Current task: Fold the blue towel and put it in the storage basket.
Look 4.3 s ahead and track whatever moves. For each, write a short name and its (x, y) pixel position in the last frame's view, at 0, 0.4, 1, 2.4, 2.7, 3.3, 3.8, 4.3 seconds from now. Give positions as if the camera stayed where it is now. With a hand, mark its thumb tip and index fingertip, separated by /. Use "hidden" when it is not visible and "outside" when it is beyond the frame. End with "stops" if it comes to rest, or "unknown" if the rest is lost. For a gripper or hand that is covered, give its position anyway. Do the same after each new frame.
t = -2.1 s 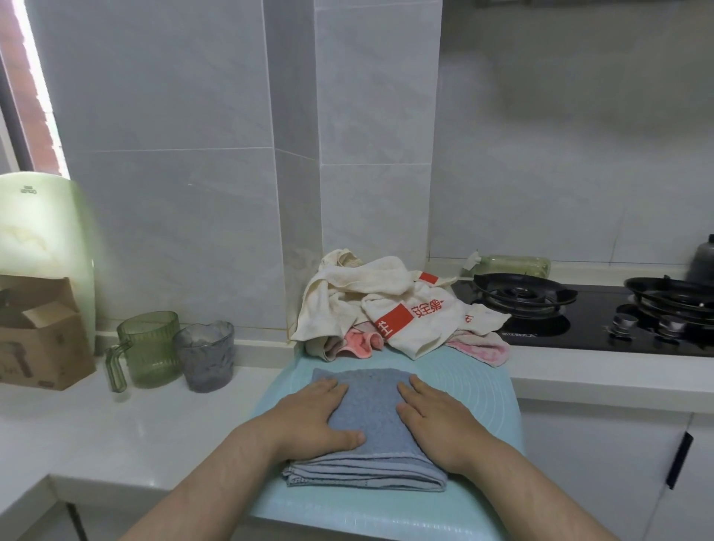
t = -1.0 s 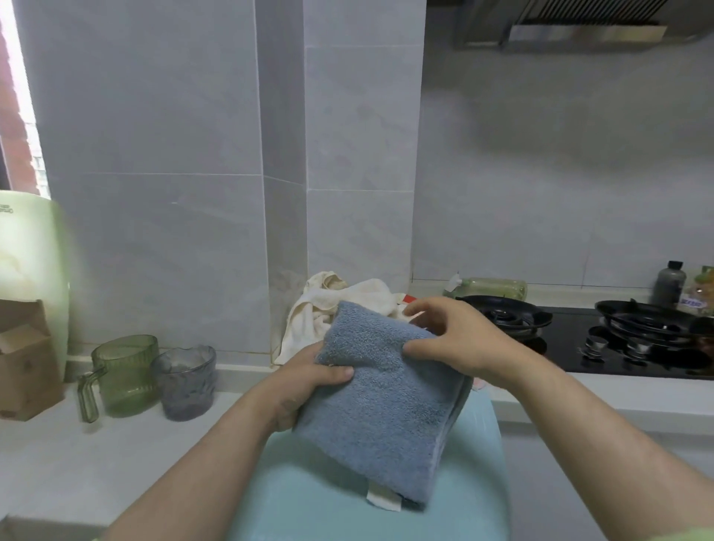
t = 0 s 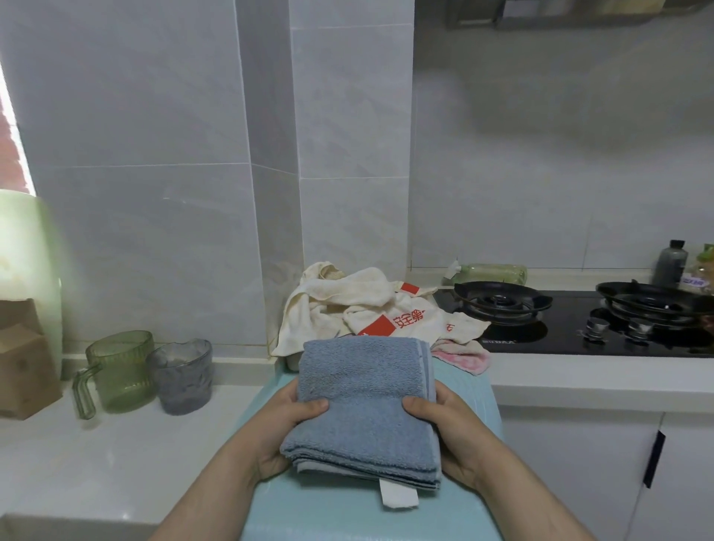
blue towel: (366, 408) (366, 401) (368, 424) (367, 439) (362, 438) (363, 446) (368, 436) (367, 444)
left hand: (334, 415)/(340, 381) (328, 412)/(337, 381) (309, 367)/(331, 385) (325, 486)/(325, 414) (318, 472)/(313, 412) (323, 475)/(314, 414) (323, 468)/(321, 417) (322, 471)/(323, 412)
right hand: (396, 409)/(390, 384) (405, 422)/(391, 387) (408, 381)/(410, 397) (408, 480)/(410, 418) (398, 470)/(404, 416) (402, 495)/(406, 420) (415, 459)/(414, 416) (405, 482)/(410, 426)

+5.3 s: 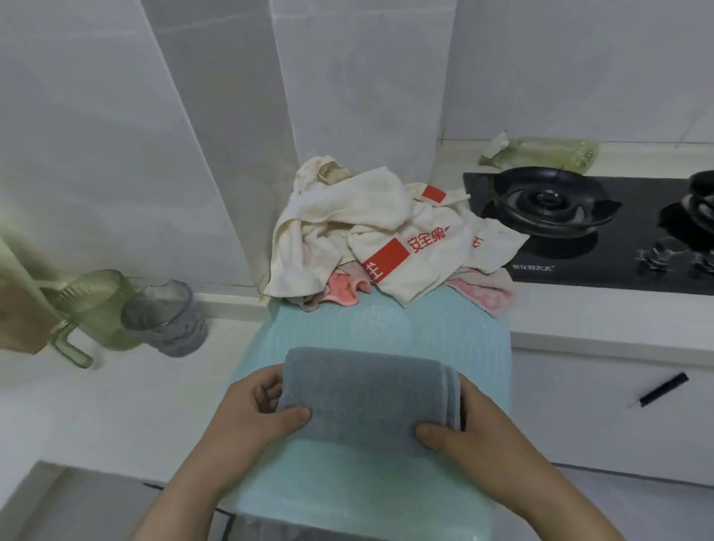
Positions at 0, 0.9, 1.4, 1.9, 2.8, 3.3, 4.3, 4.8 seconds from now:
blue towel: (370, 398) outside hidden outside outside outside outside outside
left hand: (312, 424)/(315, 378) outside unknown
right hand: (419, 430)/(415, 372) outside unknown

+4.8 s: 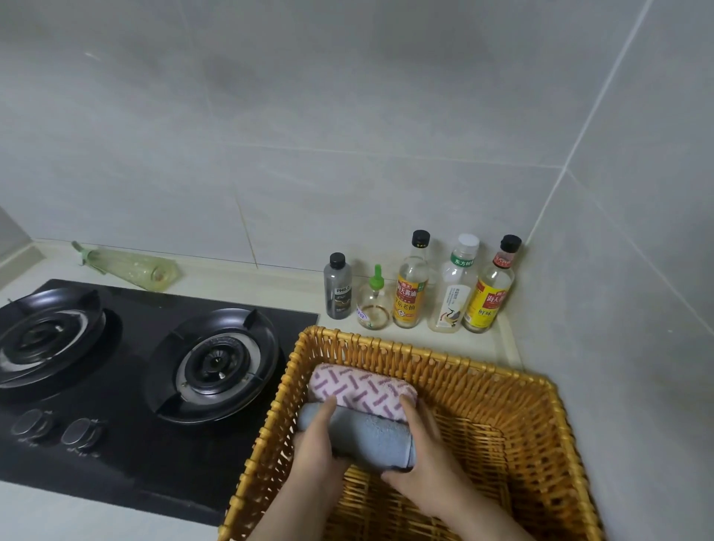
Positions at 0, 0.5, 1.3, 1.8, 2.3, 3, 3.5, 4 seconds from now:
left hand: (338, 396)/(322, 415) (324, 418)/(328, 424) (328, 417)/(318, 422) (328, 413)/(326, 422) (327, 419)/(317, 428) (332, 417)/(321, 428) (334, 413)/(330, 431) (313, 420)/(329, 441)
right hand: (378, 471)/(406, 387) (390, 463)/(422, 402) (381, 459)/(410, 381) (377, 479)/(405, 392) (383, 458)/(396, 391) (377, 468)/(402, 387) (379, 474)/(407, 388) (393, 449)/(411, 390)

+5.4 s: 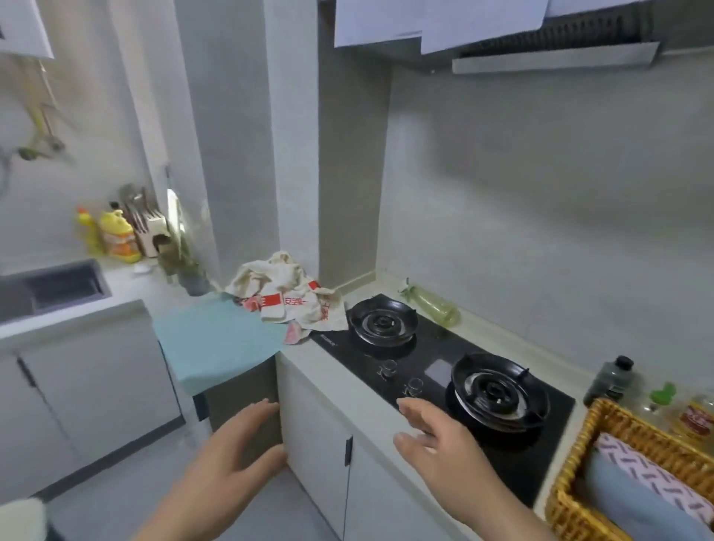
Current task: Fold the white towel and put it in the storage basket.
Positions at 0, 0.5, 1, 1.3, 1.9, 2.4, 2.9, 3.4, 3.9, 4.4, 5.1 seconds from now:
white towel with red lettering: (279, 290) (279, 290) (279, 290) (279, 290) (279, 290) (279, 290) (281, 288) (271, 275) (250, 234) (231, 256) (244, 319)
left hand: (287, 445)/(283, 400) (132, 447)/(134, 412) (154, 343)/(165, 330) (179, 298)/(180, 288) (187, 256)/(190, 251) (228, 265)/(236, 258) (247, 272)/(255, 271) (246, 244)/(248, 247) (218, 196)/(215, 194) (208, 208)/(207, 207) (218, 298)/(224, 294)
right hand: (395, 434)/(394, 402) (244, 414)/(246, 379) (235, 339)/(236, 320) (242, 300)/(242, 284) (238, 267)/(241, 258) (246, 266)/(255, 262) (277, 275)/(286, 269) (279, 256)/(276, 255) (259, 224)/(255, 222) (245, 229)/(243, 229) (241, 314)/(235, 307)

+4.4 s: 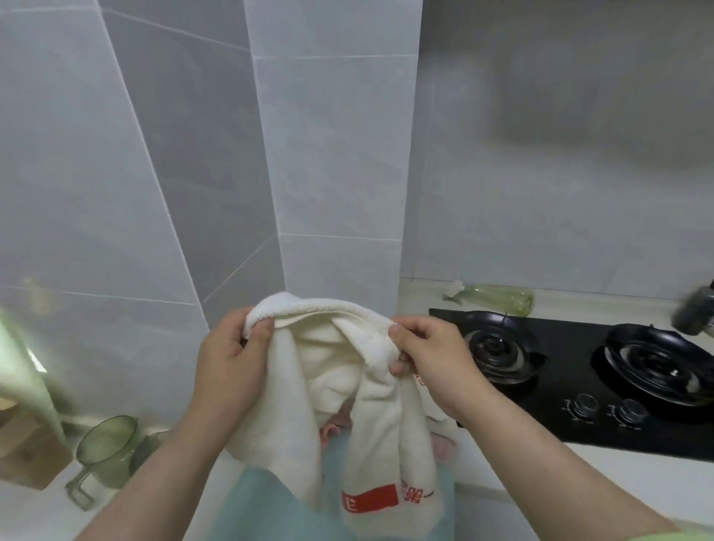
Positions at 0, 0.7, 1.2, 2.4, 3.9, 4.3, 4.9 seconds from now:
white towel with red lettering: (340, 390) (334, 471) (328, 491) outside outside outside outside
left hand: (265, 316)/(278, 317) (276, 470)/(287, 457) (244, 508)/(251, 481) outside outside outside outside
right hand: (392, 327)/(382, 327) (375, 476)/(367, 474) outside outside outside outside outside

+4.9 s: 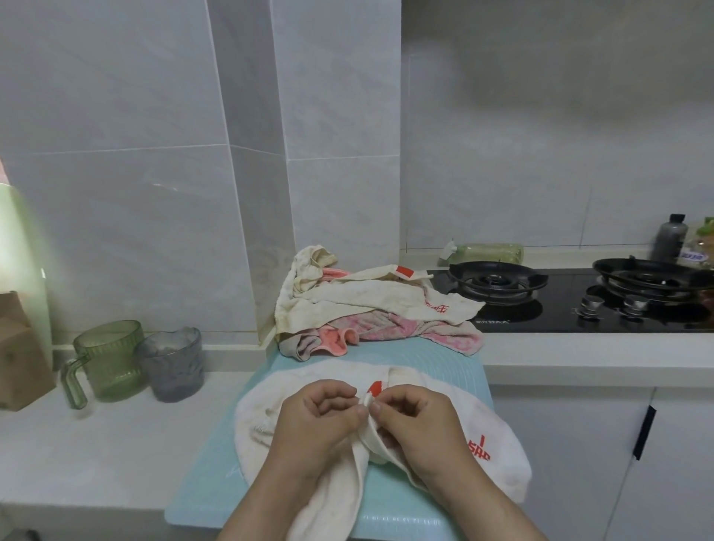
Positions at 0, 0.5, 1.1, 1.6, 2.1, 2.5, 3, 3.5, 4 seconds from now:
white towel with red lettering: (370, 433) (369, 432) (363, 431) (340, 436) (298, 465) (294, 468) (315, 368) (364, 290) (330, 288)
left hand: (365, 419)/(356, 396) (367, 417)/(356, 396) (356, 416)/(356, 393) (215, 362)/(212, 352) (150, 428)/(144, 422) (93, 462)/(131, 421) (153, 283)/(162, 274) (169, 130)/(194, 131) (63, 30)/(103, 59)
right hand: (368, 406)/(367, 411) (367, 410)/(362, 412) (392, 412)/(364, 395) (398, 425)/(412, 427) (336, 424)/(327, 403) (343, 426)/(359, 417) (493, 254)/(483, 255) (553, 141)/(527, 134) outside/(579, 72)

